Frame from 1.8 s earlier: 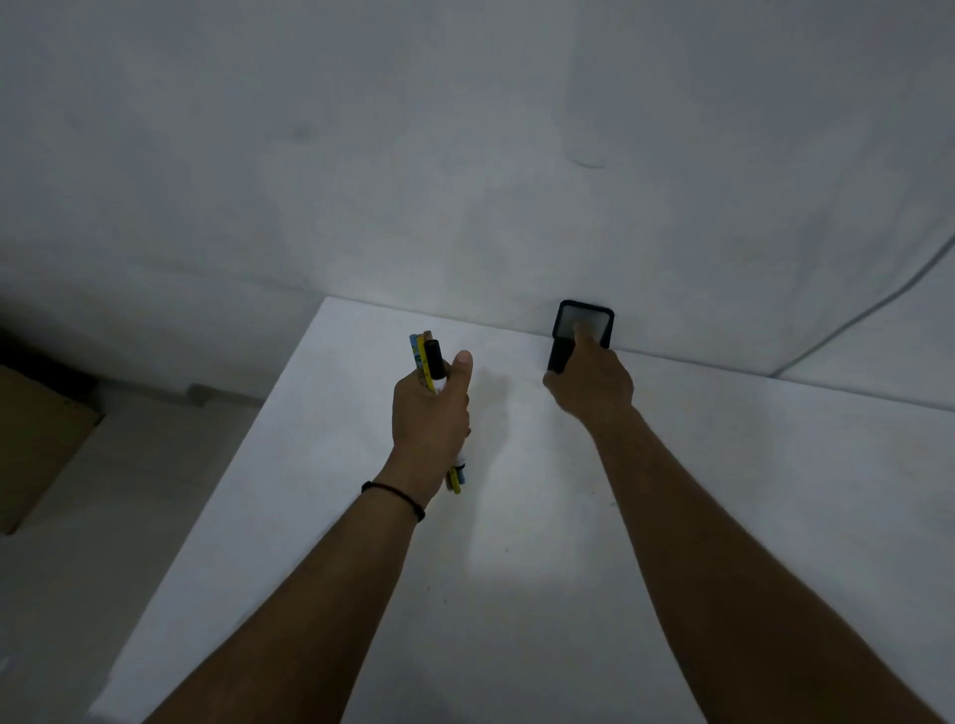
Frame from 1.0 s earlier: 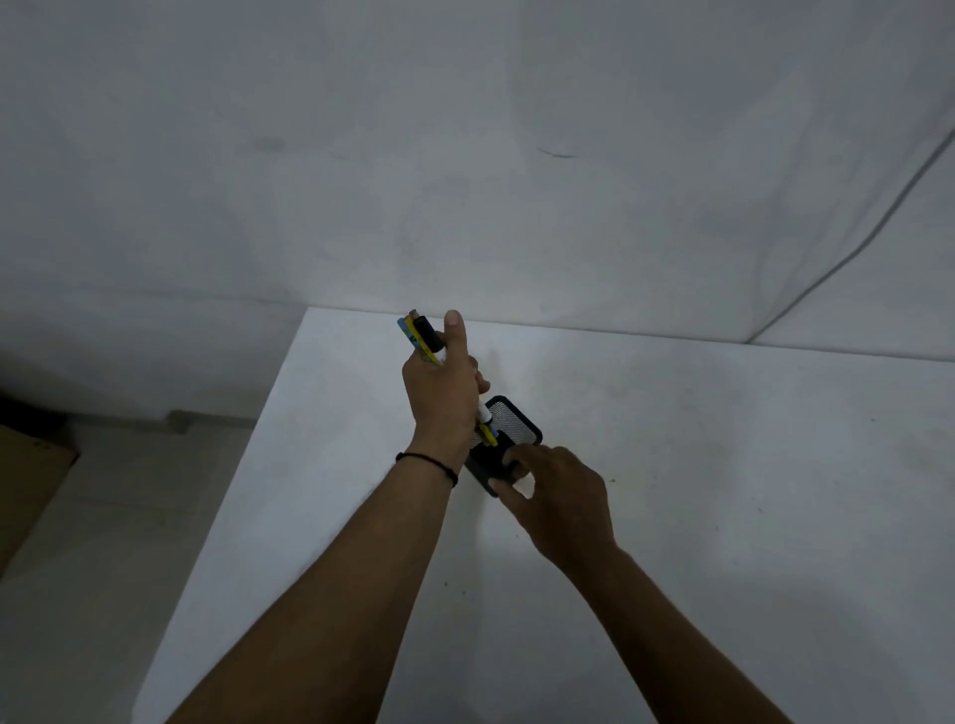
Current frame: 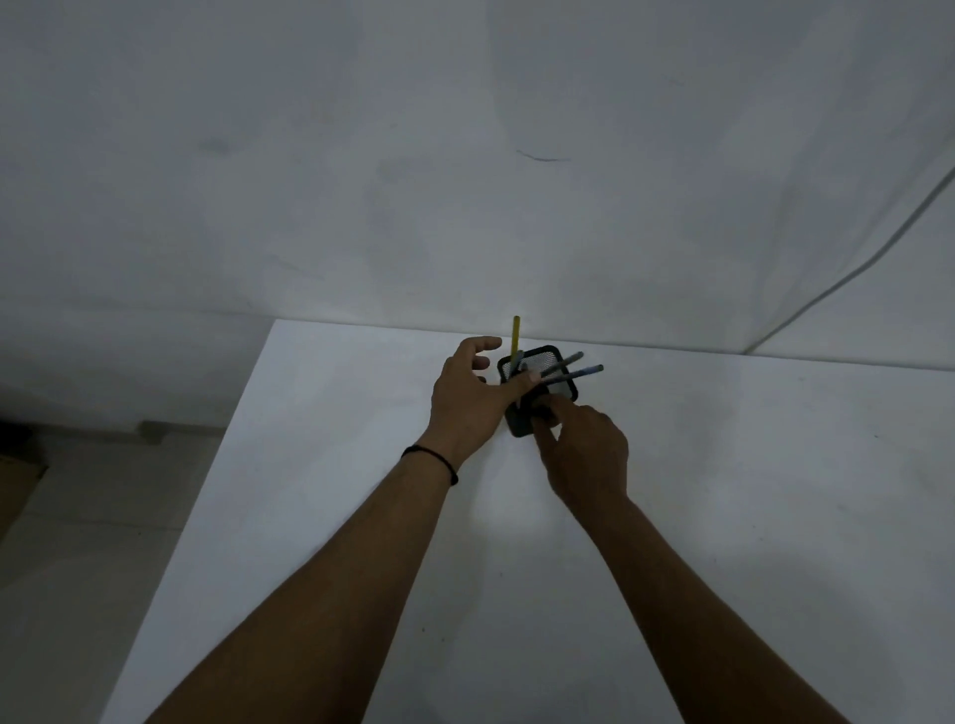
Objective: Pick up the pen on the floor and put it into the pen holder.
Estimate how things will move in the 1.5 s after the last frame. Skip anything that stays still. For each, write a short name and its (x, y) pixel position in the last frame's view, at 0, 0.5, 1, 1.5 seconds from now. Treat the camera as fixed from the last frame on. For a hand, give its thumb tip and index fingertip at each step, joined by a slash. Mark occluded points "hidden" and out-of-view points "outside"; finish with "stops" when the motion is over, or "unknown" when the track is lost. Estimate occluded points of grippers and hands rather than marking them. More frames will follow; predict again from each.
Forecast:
white marker with black cap: (506, 376) (538, 325) (544, 338) (551, 338)
bunch of yellow and blue pencils: (534, 381) (561, 309) (569, 329) (564, 325)
black mesh pen holder: (536, 390) (552, 345) (559, 357) (557, 356)
left hand: (539, 371)/(501, 341) (540, 309)/(523, 302) (543, 334)/(531, 326) (533, 319)/(544, 320)
right hand: (540, 416)/(543, 408) (554, 334)/(555, 350) (587, 340)/(604, 336) (586, 316)/(586, 322)

